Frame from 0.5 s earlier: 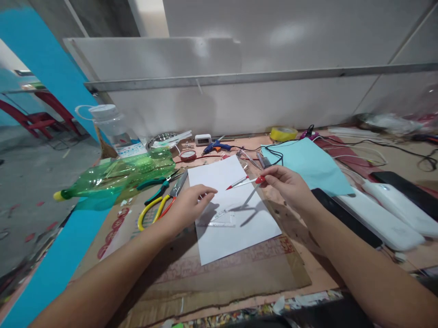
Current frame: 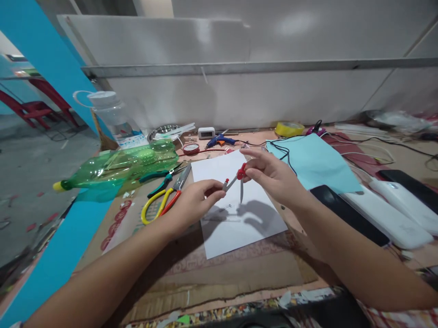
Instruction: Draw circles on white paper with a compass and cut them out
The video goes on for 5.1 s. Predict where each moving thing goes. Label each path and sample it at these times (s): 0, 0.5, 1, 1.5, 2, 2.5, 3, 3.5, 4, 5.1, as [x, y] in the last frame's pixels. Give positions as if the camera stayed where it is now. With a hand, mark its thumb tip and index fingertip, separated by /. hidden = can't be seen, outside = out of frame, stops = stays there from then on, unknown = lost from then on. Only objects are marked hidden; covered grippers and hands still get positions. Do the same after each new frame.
red and silver drawing compass: [237, 179] [238, 184] [237, 190] [240, 189] [245, 180] [253, 170] [243, 176] [242, 179] [244, 180] [238, 191]
small clear plastic ruler: [223, 215] [223, 215] [223, 215] [223, 215] [224, 213] [237, 218] [235, 209] [234, 200] [232, 221] [238, 222]
left hand: [225, 192]/[224, 195] [228, 197]/[228, 201] [231, 202]/[235, 203] [233, 203]/[234, 208] [219, 214]/[219, 205] [227, 215]/[233, 220] [238, 234]/[240, 231] [235, 225]/[225, 210] [225, 220]/[215, 223] [234, 230]/[223, 202]
right hand: [245, 170]/[237, 154] [235, 183]/[228, 176] [236, 185]/[235, 186] [235, 181]/[241, 184] [240, 176]/[241, 176] [249, 167]/[256, 163] [246, 171]/[248, 171] [244, 171]/[247, 176] [245, 170]/[246, 177] [236, 184]/[237, 189]

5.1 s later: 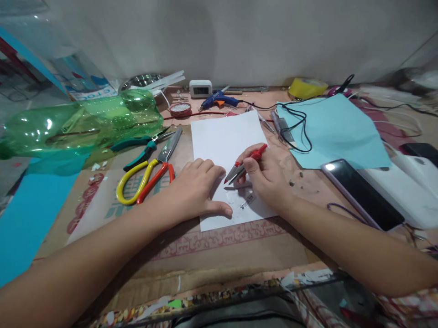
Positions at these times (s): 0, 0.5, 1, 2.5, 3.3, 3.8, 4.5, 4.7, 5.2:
red and silver drawing compass: [245, 164] [242, 165] [235, 165] [235, 163] [234, 163] [233, 163] stops
left hand: [235, 210]/[222, 178] [226, 180]/[227, 184] [229, 188]/[225, 184] [223, 184]/[224, 173] [223, 184]/[225, 173] [222, 185]/[223, 175] [219, 186]/[224, 176] stops
right hand: [244, 155]/[243, 161] [232, 171]/[232, 165] [227, 172]/[231, 176] [225, 169]/[229, 170] [224, 168]/[229, 170] [223, 167]/[231, 170] [223, 173]/[231, 175] stops

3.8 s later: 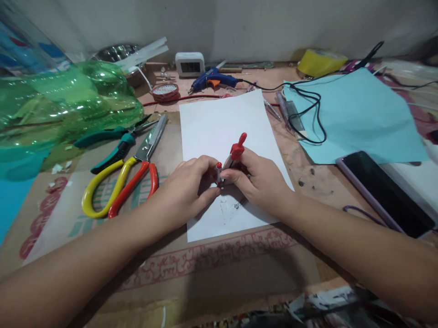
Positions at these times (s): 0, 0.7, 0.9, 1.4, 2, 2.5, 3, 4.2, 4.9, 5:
red and silver drawing compass: [230, 161] [228, 165] [227, 165] [228, 165] [228, 164] [228, 164] [228, 163] [234, 160] [240, 173] [241, 173]
left hand: [217, 188]/[219, 175] [214, 189]/[219, 176] [213, 190]/[220, 178] [216, 193]/[220, 175] [217, 193]/[222, 176] [218, 193]/[222, 179] [218, 194]/[221, 181] [241, 162]/[241, 151] [249, 170]/[246, 168] [249, 171]/[246, 169]
right hand: [216, 169]/[227, 171] [217, 175]/[228, 177] [217, 176]/[226, 178] [217, 174]/[227, 176] [217, 174]/[226, 175] [217, 174]/[226, 175] [217, 173]/[226, 175] [223, 173]/[218, 166] [258, 161]/[238, 164] [257, 159]/[237, 164]

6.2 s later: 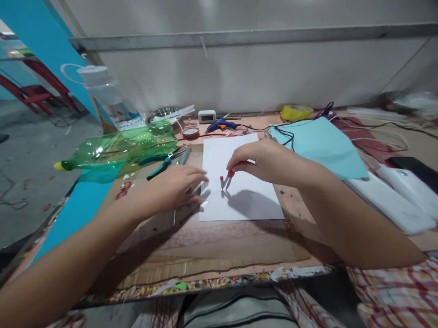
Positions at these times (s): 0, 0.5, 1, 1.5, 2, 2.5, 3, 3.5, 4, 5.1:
small clear plastic ruler: [188, 200] [194, 216] stops
left hand: [202, 201]/[207, 186] [212, 212]/[216, 174] [213, 206]/[216, 177] stops
right hand: [235, 164]/[228, 172] [236, 159]/[228, 166] [236, 158]/[228, 165] [239, 160]/[234, 166] [234, 175]/[234, 178] [226, 172]/[229, 177] [222, 164]/[229, 169] [226, 161]/[241, 167] [227, 171]/[246, 176] [220, 166]/[234, 172]

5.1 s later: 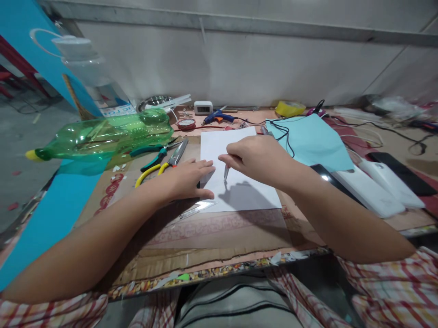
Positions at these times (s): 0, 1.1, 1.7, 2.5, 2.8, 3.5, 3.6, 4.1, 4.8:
red and silver drawing compass: [227, 170] [227, 172] [230, 174] [239, 143] [243, 147] [227, 164] [224, 164] [223, 162] [272, 147]
small clear plastic ruler: [194, 209] [194, 209] [194, 209] [194, 209] [194, 209] [194, 209] [194, 209] [194, 209] [202, 204]
right hand: [223, 156]/[236, 163] [221, 156]/[235, 164] [223, 161]/[241, 168] [250, 125]/[254, 145] [259, 132]/[253, 151] [240, 149]/[232, 166] [238, 150]/[232, 168] [237, 153]/[228, 162] [277, 124]/[268, 142]

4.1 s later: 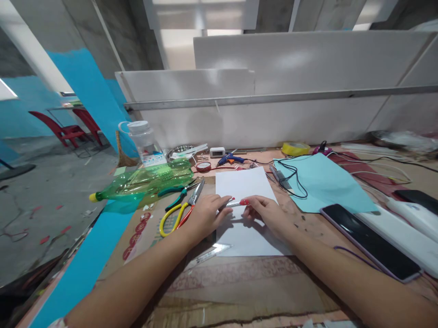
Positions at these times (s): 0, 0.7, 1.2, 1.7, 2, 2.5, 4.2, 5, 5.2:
red and silver drawing compass: [236, 203] [280, 189] [279, 181] [271, 186] [271, 187] [260, 183] hidden hidden hidden
small clear plastic ruler: [211, 252] [218, 246] [227, 238] [221, 199] [217, 208] [228, 205] [224, 207] hidden hidden
white paper sheet: [247, 210] [247, 210] [247, 210] [250, 212] [249, 215] [232, 232] [232, 235] stops
left hand: [232, 210]/[232, 200] [206, 268]/[209, 239] [211, 245]/[218, 250] [222, 201]/[217, 213] [218, 195]/[219, 200] [226, 206]/[229, 202] [226, 211]/[230, 209] [225, 213]/[230, 215] [225, 213]/[230, 215]
right hand: [248, 196]/[240, 202] [280, 171]/[276, 184] [271, 184]/[271, 183] [264, 192]/[265, 179] [265, 191]/[265, 180] [258, 190]/[253, 186] unknown

